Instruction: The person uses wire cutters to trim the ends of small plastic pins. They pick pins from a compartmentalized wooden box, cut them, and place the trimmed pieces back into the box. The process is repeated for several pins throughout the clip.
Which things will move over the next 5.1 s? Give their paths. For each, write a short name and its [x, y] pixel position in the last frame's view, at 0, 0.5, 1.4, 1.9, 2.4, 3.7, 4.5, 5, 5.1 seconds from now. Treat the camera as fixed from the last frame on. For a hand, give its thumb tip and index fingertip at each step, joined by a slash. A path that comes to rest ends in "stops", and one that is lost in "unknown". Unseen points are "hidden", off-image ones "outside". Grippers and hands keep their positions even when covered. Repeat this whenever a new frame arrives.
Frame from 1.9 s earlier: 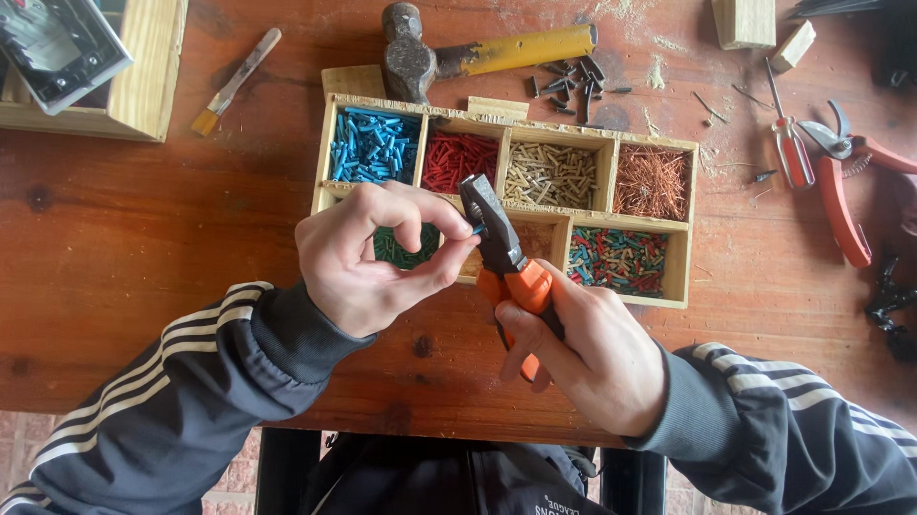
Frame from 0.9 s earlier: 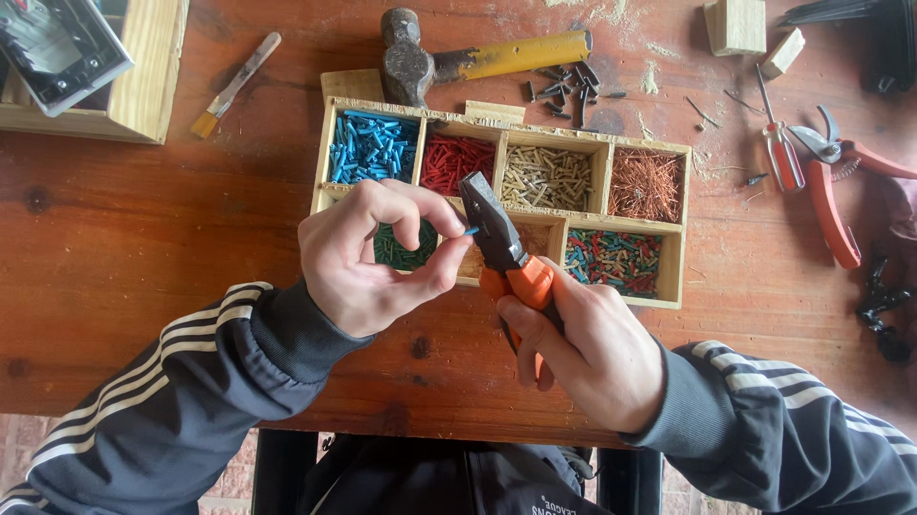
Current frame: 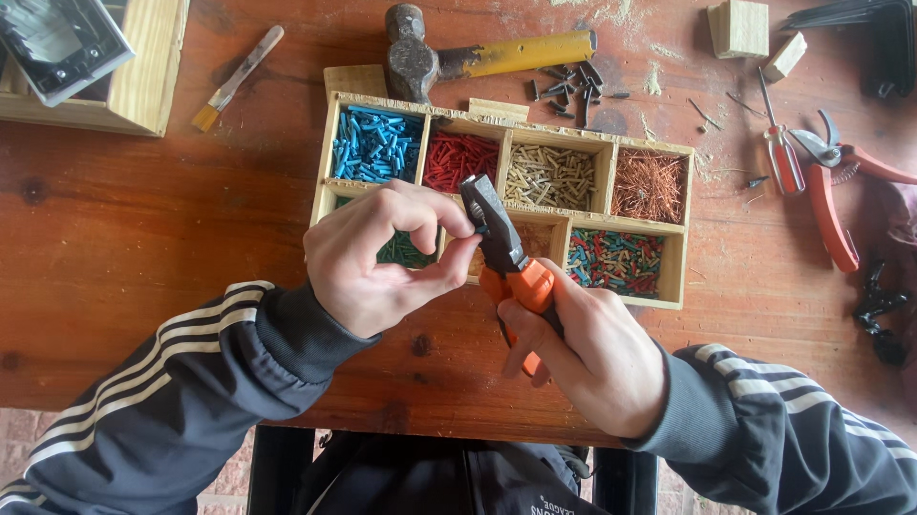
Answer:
orange-handled pliers: [517, 275] [521, 275] [545, 274] [549, 269] [535, 278] [547, 267] [555, 271] [584, 271] [589, 275]
left hand: [477, 236]/[420, 252] [476, 231]/[457, 231] [469, 256]/[410, 234] [462, 248]/[413, 236] [469, 251]/[420, 239] [464, 241]/[409, 234] [472, 247]/[422, 235] [478, 249]/[422, 233] [473, 246]/[415, 231]
right hand: [506, 311]/[510, 315] [512, 307]/[506, 299] [538, 311]/[537, 316] [540, 306]/[549, 318] [525, 314]/[532, 318] [537, 303]/[547, 315] [545, 305]/[542, 306] [574, 314]/[574, 303] [582, 313]/[565, 295]

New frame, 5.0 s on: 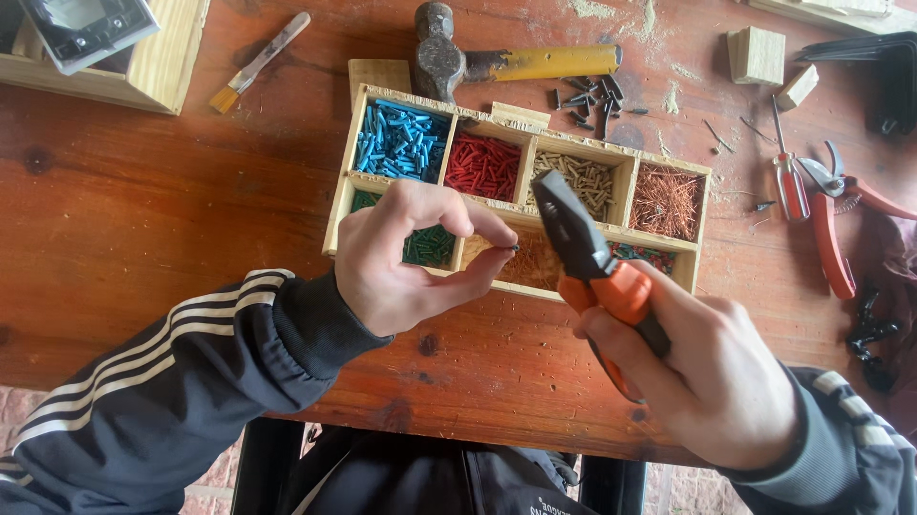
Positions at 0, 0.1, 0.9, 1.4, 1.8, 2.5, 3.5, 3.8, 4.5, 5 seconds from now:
orange-handled pliers: [605, 282] [613, 286] [578, 301] [612, 302] [599, 297] [586, 281] [567, 286] stops
small blue plastic pin: [513, 248] [512, 245] [498, 233] [508, 238] [492, 227] [504, 224] [520, 243] stops
left hand: [509, 253]/[461, 234] [506, 250]/[455, 231] [492, 253]/[430, 210] [501, 243]/[431, 213] [488, 233]/[499, 204] [492, 233]/[499, 218] [513, 252]/[511, 243] [514, 250]/[517, 242] [512, 243]/[513, 244] [497, 245]/[503, 248]
right hand: [594, 323]/[592, 313] [605, 324]/[586, 304] [573, 342]/[571, 313] [607, 342]/[601, 304] [594, 337]/[588, 308] [578, 314]/[599, 339] [559, 323]/[564, 325] [558, 318]/[564, 323] [556, 317]/[562, 322] [551, 321]/[558, 312]

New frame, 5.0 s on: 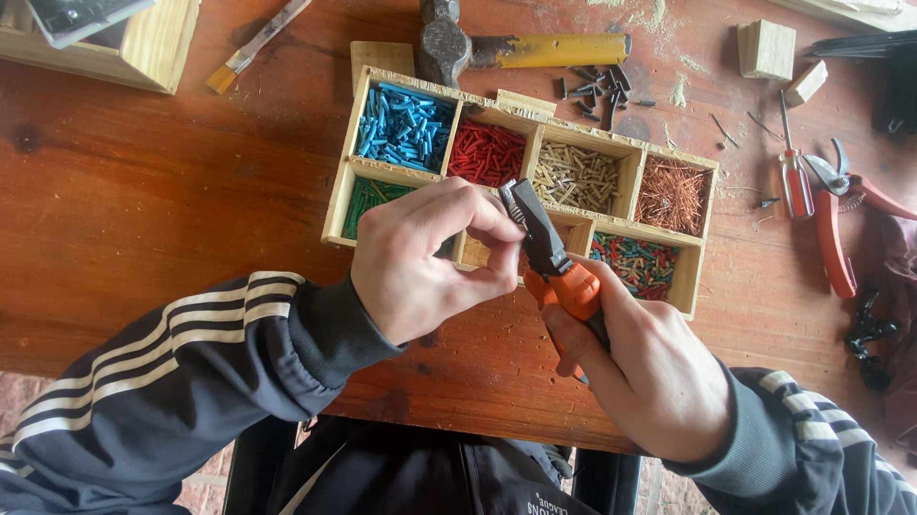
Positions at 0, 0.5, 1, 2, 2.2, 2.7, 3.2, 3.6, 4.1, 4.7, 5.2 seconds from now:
left hand: [502, 236]/[509, 238] [492, 240]/[499, 246] [491, 237]/[507, 245] [520, 228]/[519, 223] [520, 231]/[514, 226] [527, 262]/[519, 248] [524, 248]/[518, 236] [523, 248]/[517, 240] [520, 251]/[517, 251] [521, 244]/[515, 241] [521, 241]/[514, 242]
right hand: [554, 314]/[560, 305] [549, 316]/[553, 285] [548, 315]/[556, 289] [558, 313]/[571, 296] [544, 332]/[567, 312] [548, 327]/[543, 319] [547, 326]/[557, 331] [540, 323]/[546, 320] [523, 327]/[537, 367] [519, 309]/[545, 349] [525, 310]/[543, 341]

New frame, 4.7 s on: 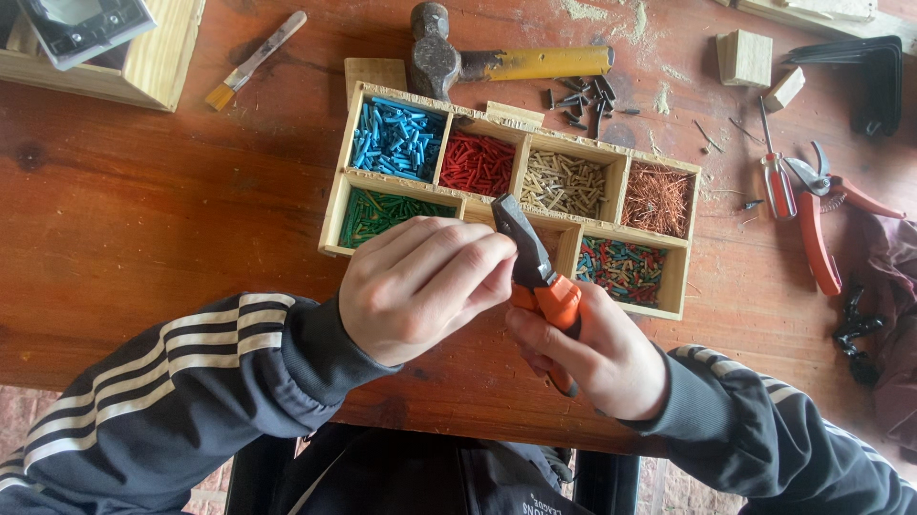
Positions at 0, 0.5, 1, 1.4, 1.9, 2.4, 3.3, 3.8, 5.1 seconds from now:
orange-handled pliers: [546, 292] [549, 289] [557, 279] [564, 287] [563, 287] [565, 282] [570, 281] [572, 277] [584, 274]
left hand: [509, 252]/[503, 250] [509, 250]/[502, 251] [481, 236]/[484, 241] [500, 273]/[500, 271] [499, 271]/[497, 273] [497, 257]/[504, 254] [475, 239]/[484, 244] [519, 239]/[520, 222] [409, 90]/[406, 96]
right hand: [510, 316]/[537, 354] [516, 317]/[534, 347] [535, 325]/[519, 360] [557, 342]/[578, 371] [565, 349]/[560, 364] [564, 340]/[523, 336] [562, 333]/[547, 347] [566, 326]/[552, 325] [574, 320]/[548, 300]

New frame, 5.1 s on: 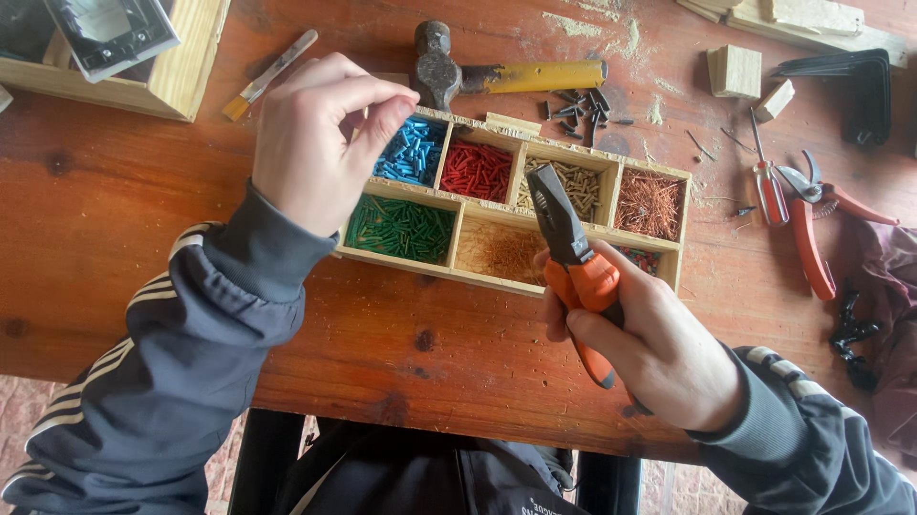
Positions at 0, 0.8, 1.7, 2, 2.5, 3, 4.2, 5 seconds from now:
orange-handled pliers: [580, 270] [572, 268] [569, 271] [571, 269] [566, 278] [564, 279] [557, 285] [561, 287]
short copper wire piece: hidden hidden hidden hidden hidden [523, 221] [497, 197] [495, 196]
left hand: [415, 96]/[413, 103] [522, 225]/[521, 211] [505, 237]/[500, 240] [512, 223]/[503, 214] [507, 213]/[509, 222] [503, 215]/[503, 228] [477, 192]/[480, 201] [476, 189]/[475, 199]
right hand: [571, 314]/[546, 295] [568, 312]/[550, 290] [564, 314]/[548, 298] [565, 312]/[547, 288] [561, 319]/[546, 300] [558, 320]/[537, 307] [554, 324]/[517, 281] [561, 327]/[535, 317]

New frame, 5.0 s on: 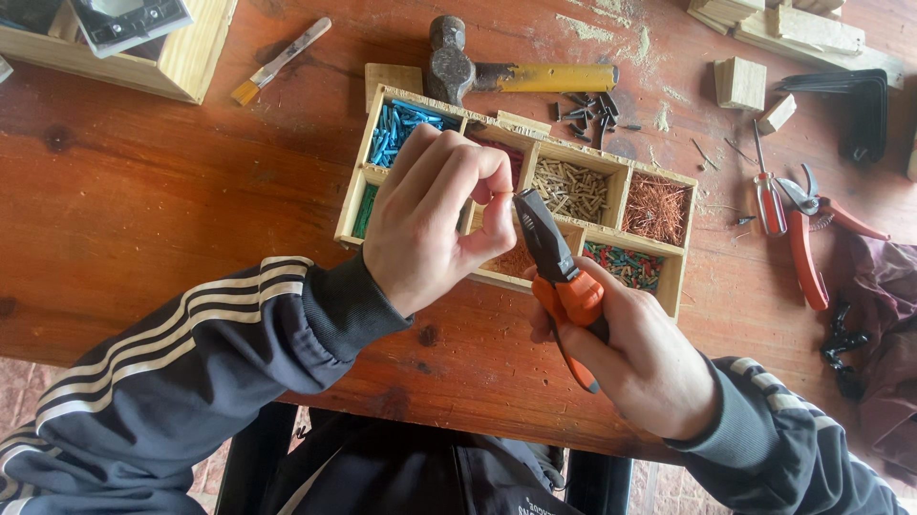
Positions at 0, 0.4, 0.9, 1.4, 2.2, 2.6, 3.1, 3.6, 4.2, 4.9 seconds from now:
orange-handled pliers: [569, 288] [604, 269] [646, 270] [679, 269] [648, 236] [766, 198] [722, 205] [720, 205] [702, 198] [702, 188]
wooden compartment box of pins: [519, 207] [519, 207] [519, 207] [519, 207] [519, 207] [516, 208] [519, 206] [528, 223] [526, 236] [526, 234]
left hand: [494, 185]/[493, 195] [497, 207]/[495, 215] [505, 219]/[494, 231] [476, 180]/[462, 197] [464, 164]/[446, 179] [410, 138]/[373, 73] [379, 130]/[399, 89] [443, 199]/[392, 128] [414, 169]/[406, 108] [421, 168]/[407, 109]
right hand: [568, 327]/[542, 316] [608, 318]/[590, 319] [645, 315]/[619, 303] [680, 306]/[661, 248] [668, 243]/[685, 200] [744, 219]/[784, 188] [701, 230]/[729, 193] [705, 228]/[717, 198] [699, 227]/[709, 190] [703, 204]/[687, 193]

